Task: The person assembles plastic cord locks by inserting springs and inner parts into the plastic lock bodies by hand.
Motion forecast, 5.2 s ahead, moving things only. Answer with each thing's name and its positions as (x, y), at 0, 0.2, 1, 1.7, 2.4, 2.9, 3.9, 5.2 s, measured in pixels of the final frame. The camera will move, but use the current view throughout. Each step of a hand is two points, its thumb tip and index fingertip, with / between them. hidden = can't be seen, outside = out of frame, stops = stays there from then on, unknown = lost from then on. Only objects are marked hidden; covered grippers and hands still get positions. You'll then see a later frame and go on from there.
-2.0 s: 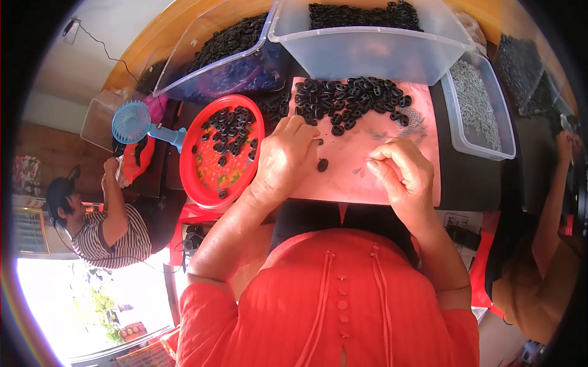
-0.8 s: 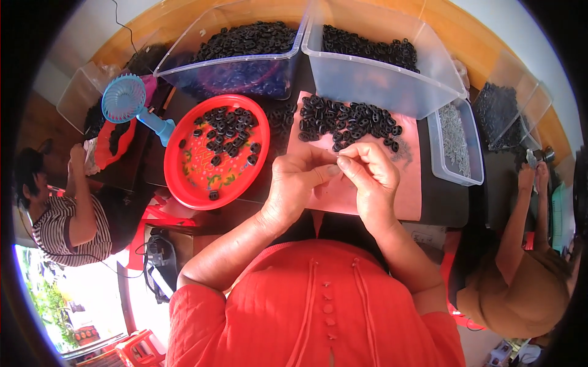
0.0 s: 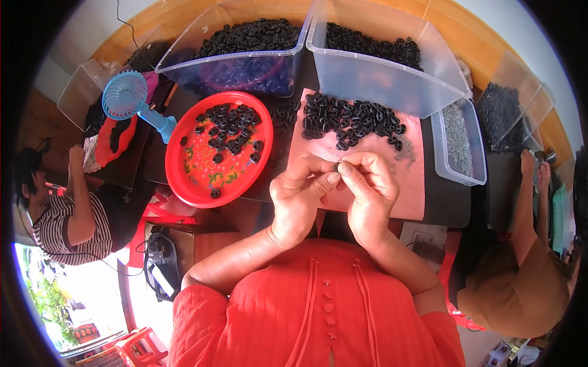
black cord lock inner part: (337, 168) (333, 168) (329, 168) (326, 170) (325, 172) (325, 174) (320, 167) (325, 129)
left hand: (336, 176)/(335, 170) (329, 172)/(330, 169) (321, 167)/(324, 168) (321, 171)/(322, 170) (321, 174)/(321, 173) (321, 176)/(319, 174) (317, 170)/(319, 171) (317, 133)/(327, 137)
right hand: (347, 163)/(350, 161) (344, 168)/(346, 166) (337, 169)/(341, 167) (336, 169)/(341, 166) (337, 170)/(341, 167) (333, 173)/(339, 172) (327, 169)/(330, 167) (320, 179)/(322, 173)

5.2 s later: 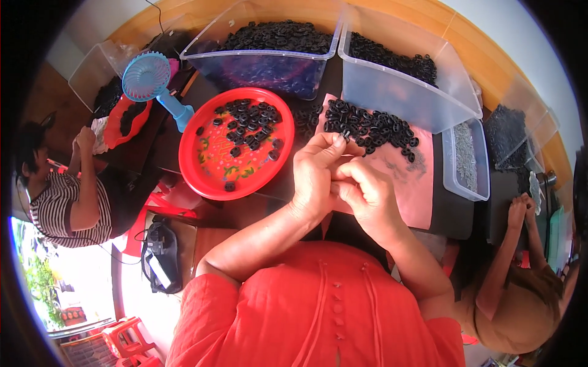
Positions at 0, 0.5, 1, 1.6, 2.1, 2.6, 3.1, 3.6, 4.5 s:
black oval cord lock body: hidden hidden (327, 185) hidden hidden (351, 158) (351, 160) (348, 166) (346, 181)
black cord lock inner part: (345, 135) (337, 137) (337, 136) (339, 138) (334, 143) (337, 164) (340, 167) (345, 170) (345, 182)
left hand: (338, 138)/(347, 142) (328, 138)/(336, 140) (328, 134)/(340, 140) (331, 141)/(342, 146) (325, 145)/(333, 149) (333, 166)/(334, 168) (336, 168)/(337, 172) (342, 172)/(340, 163) (351, 196)/(350, 171)
right hand: (337, 182)/(341, 176) (332, 195)/(335, 185) (330, 193)/(335, 186) (331, 194)/(331, 184) (326, 194)/(333, 189) (355, 156)/(356, 157) (354, 159)/(357, 160) (355, 163)/(355, 163) (355, 176)/(355, 183)

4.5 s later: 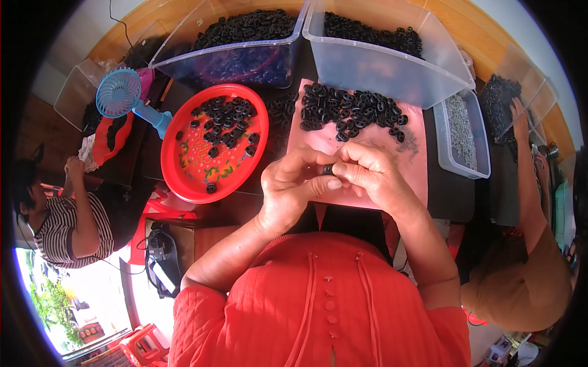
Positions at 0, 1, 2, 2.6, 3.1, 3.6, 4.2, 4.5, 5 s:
black oval cord lock body: (328, 170) (325, 194) hidden hidden hidden hidden hidden hidden hidden
left hand: (335, 185)/(331, 159) (335, 209)/(327, 193) (339, 181)/(344, 174) (334, 167)/(344, 161) (338, 171)/(344, 161) (347, 166)/(345, 160) (355, 162)/(353, 159) stops
right hand: (336, 164)/(338, 171) (335, 187)/(332, 198) (387, 168)/(387, 170) (378, 165)/(384, 167) (357, 162)/(361, 158) (358, 158)/(362, 155) (364, 156)/(368, 155) stops

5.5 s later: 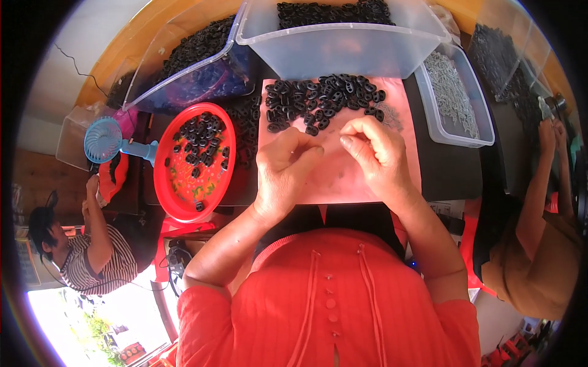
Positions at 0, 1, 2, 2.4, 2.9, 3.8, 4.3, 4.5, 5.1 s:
black cord lock inner part: hidden hidden hidden hidden hidden hidden (310, 128) (311, 127) (306, 141)
left hand: (318, 154)/(316, 151) (317, 173)/(315, 167) (317, 187)/(319, 178) (324, 176)/(320, 171) (323, 170)/(327, 172) (298, 125)/(304, 114) (298, 126)/(301, 122) (304, 125)/(302, 120) (305, 145)/(301, 143)
right hand: (347, 137)/(350, 135) (348, 159)/(351, 157) (352, 159)/(358, 157) (353, 161)/(356, 159) (336, 173)/(341, 167) (351, 160)/(357, 155) (349, 161)/(354, 157) (351, 161)/(357, 158) (346, 156)/(350, 154)

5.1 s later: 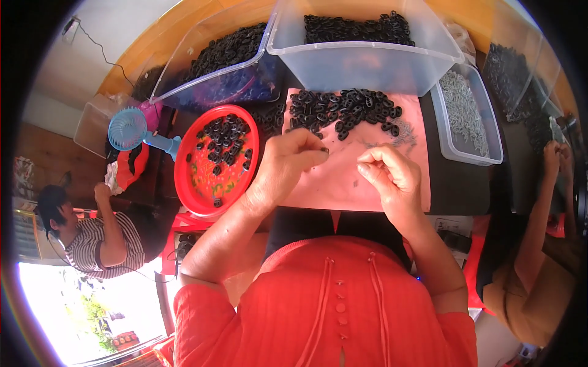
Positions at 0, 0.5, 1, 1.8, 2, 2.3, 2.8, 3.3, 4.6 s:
black cord lock inner part: (324, 150) (315, 170) (318, 174) (318, 177) (317, 175) (318, 175) (321, 177) (314, 175) (317, 163)
left hand: (323, 154)/(320, 152) (311, 168)/(315, 170) (314, 173)/(315, 176) (316, 176)/(316, 179) (315, 176)/(316, 180) (315, 175)/(316, 180) (318, 180)/(318, 182) (313, 175)/(314, 179) (312, 164)/(316, 165)
right hand: (361, 167)/(365, 165) (328, 166)/(333, 164) (325, 170)/(329, 168) (324, 172)/(329, 171) (324, 173)/(328, 171) (327, 171)/(330, 167) (326, 176)/(332, 174) (334, 160)/(337, 156) (337, 143)/(333, 139)

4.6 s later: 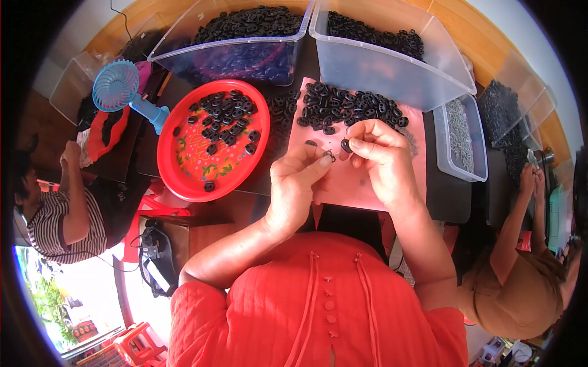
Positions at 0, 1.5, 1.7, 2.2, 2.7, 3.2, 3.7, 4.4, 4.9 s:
black cord lock inner part: (330, 156) (333, 154) (336, 160) (341, 176) hidden hidden hidden hidden hidden
black oval cord lock body: (346, 146) (337, 150) (339, 157) (342, 172) (328, 188) (266, 133) hidden hidden hidden
left hand: (326, 157)/(327, 158) (330, 159)/(330, 153) (339, 170)/(335, 148) (352, 192)/(349, 165) (340, 199)/(335, 185) (268, 141)/(274, 124) (334, 159)/(339, 151) (353, 186)/(354, 186) (324, 166)/(325, 161)
right hand: (355, 140)/(351, 135) (346, 149)/(344, 152) (349, 150)/(345, 159) (351, 162)/(349, 175) (340, 178)/(338, 193) (391, 152)/(389, 159) (388, 170)/(388, 174) (365, 184)/(368, 179) (363, 176)/(369, 172)

